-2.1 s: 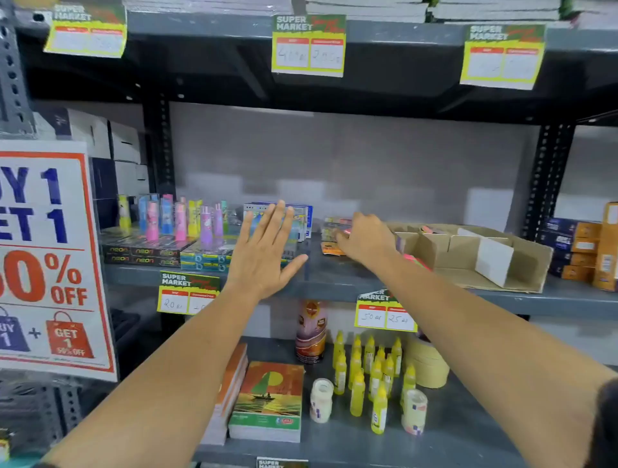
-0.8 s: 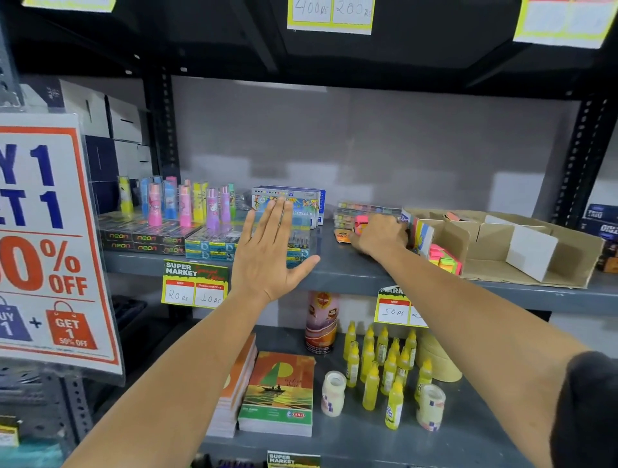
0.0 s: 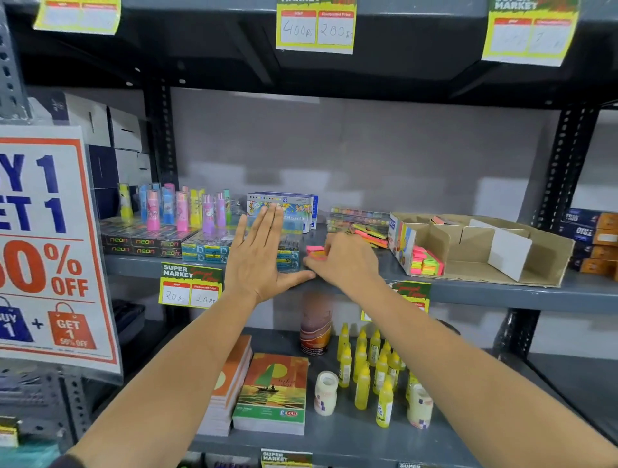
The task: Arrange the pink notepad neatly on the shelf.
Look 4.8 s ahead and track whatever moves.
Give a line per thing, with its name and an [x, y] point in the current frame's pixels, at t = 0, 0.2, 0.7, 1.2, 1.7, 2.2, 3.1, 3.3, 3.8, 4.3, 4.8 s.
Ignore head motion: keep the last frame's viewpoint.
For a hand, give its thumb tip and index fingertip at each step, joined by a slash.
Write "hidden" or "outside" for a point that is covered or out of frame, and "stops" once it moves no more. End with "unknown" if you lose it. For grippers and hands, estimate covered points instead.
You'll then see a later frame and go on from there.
yellow notepad: hidden hidden hidden hidden hidden [352, 228] [358, 253] [356, 254] [366, 262] stops
right hand: [306, 254]/[327, 252] [302, 257]/[326, 252] [297, 242]/[324, 229] [350, 226]/[362, 232] [344, 225]/[362, 231] [343, 228]/[361, 228] [347, 249]/[365, 246] [350, 252]/[365, 257] [352, 228]/[368, 235] [345, 226]/[359, 230] [340, 225]/[358, 231]

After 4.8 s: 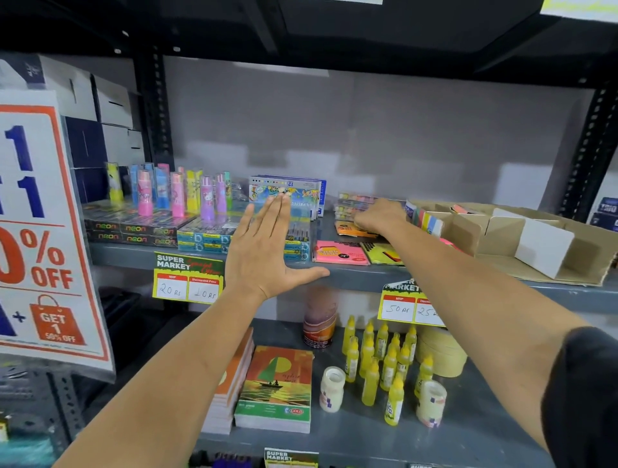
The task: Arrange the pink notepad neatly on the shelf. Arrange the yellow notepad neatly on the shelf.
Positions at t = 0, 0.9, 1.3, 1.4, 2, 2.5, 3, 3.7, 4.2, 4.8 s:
pink notepad: hidden [355, 202] [332, 241] [332, 245] [341, 249] stops
orange notepad: [351, 230] [351, 230] [351, 230] [351, 230] [351, 230] [351, 230] [351, 230] [351, 222] [320, 220] [333, 228]
right hand: [351, 213]/[370, 220] [346, 203]/[363, 214] [323, 244]/[342, 248] [319, 249]/[342, 254] [344, 208]/[359, 227] [369, 213]/[379, 218] [359, 217]/[374, 221] [346, 207]/[369, 209] [309, 217]/[333, 211] [356, 214]/[375, 212]

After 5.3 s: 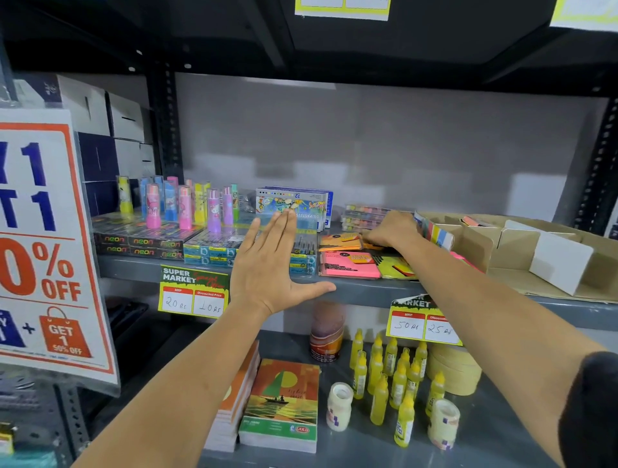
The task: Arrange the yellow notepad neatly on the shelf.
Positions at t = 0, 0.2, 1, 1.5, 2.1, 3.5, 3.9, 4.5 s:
orange notepad: [340, 241] [340, 241] [340, 241] [340, 241] [335, 246] hidden hidden [387, 207]
yellow notepad: hidden [373, 243] [384, 254] hidden hidden hidden [399, 265] [399, 265]
right hand: [359, 231]/[384, 232] [362, 231]/[385, 231] [374, 250]/[396, 253] [373, 240]/[393, 253] [324, 237]/[348, 222] [338, 239]/[357, 235] [335, 229]/[355, 224] [375, 211]/[401, 212]

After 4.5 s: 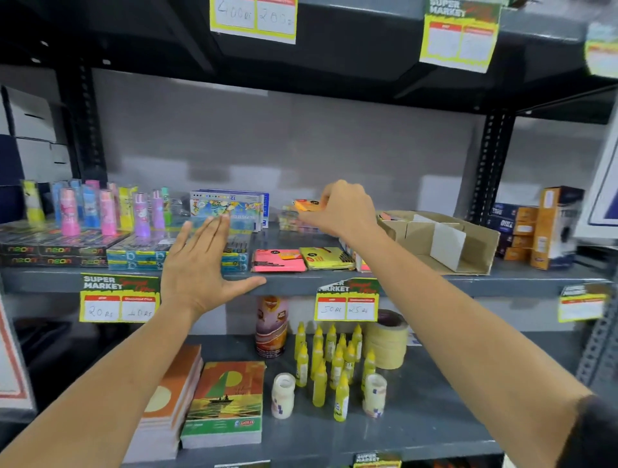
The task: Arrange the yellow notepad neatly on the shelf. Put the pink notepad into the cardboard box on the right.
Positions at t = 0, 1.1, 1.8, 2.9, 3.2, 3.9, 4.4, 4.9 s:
pink notepad: [279, 268] [279, 268] [279, 268] [279, 268] [279, 268] [280, 282] [348, 313] [417, 280]
pink notepad: [279, 259] [279, 259] [279, 259] [279, 259] [279, 259] [280, 269] [347, 299] [416, 267]
orange notepad: [308, 206] [421, 238] [411, 257] [414, 268] stops
right hand: [299, 209]/[323, 210] [408, 243]/[426, 241] [397, 256]/[415, 260] [271, 283]/[269, 248] [274, 276]/[268, 243] [281, 286]/[274, 257] [361, 319]/[342, 286] [430, 291]/[409, 261]

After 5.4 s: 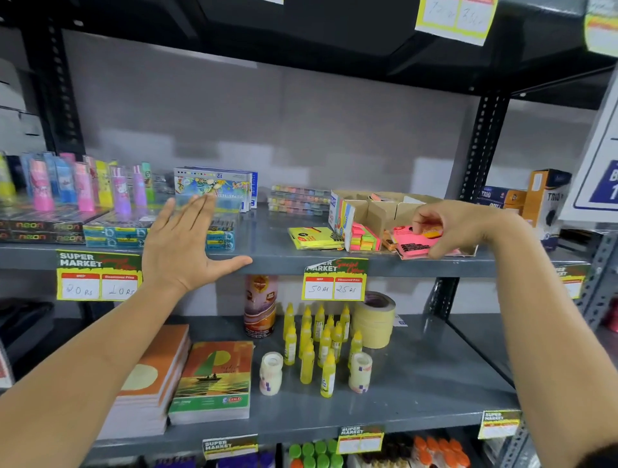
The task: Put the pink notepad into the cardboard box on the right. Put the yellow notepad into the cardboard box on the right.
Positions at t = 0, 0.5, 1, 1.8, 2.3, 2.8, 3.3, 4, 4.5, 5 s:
yellow notepad: [317, 244] [317, 244] [317, 244] hidden hidden [323, 231] [423, 223] [413, 232] [409, 226] [409, 226]
pink notepad: [417, 242] [409, 236] [408, 235] [406, 234] [406, 234] [406, 234] [406, 234] [406, 234] [412, 238] [409, 238]
yellow notepad: [315, 236] [315, 236] [315, 236] [298, 233] [297, 234] [319, 216] [421, 213] [413, 225] [407, 222] [407, 222]
right hand: [432, 258]/[416, 237] [414, 249]/[398, 235] [385, 205]/[401, 206] [292, 239]/[320, 228] [288, 239]/[317, 228] [302, 232]/[331, 212] [400, 211]/[440, 215] [407, 226]/[421, 222] [414, 247]/[413, 238] [416, 241]/[408, 232]

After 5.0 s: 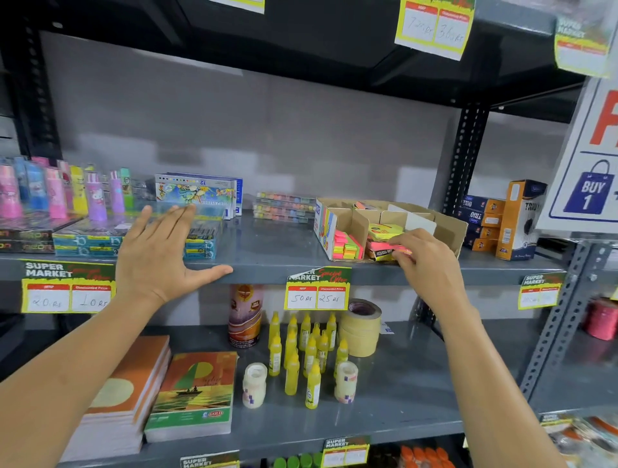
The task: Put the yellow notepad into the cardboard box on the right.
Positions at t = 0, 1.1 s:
right hand: [398, 249]/[391, 240] [382, 248]/[393, 253]

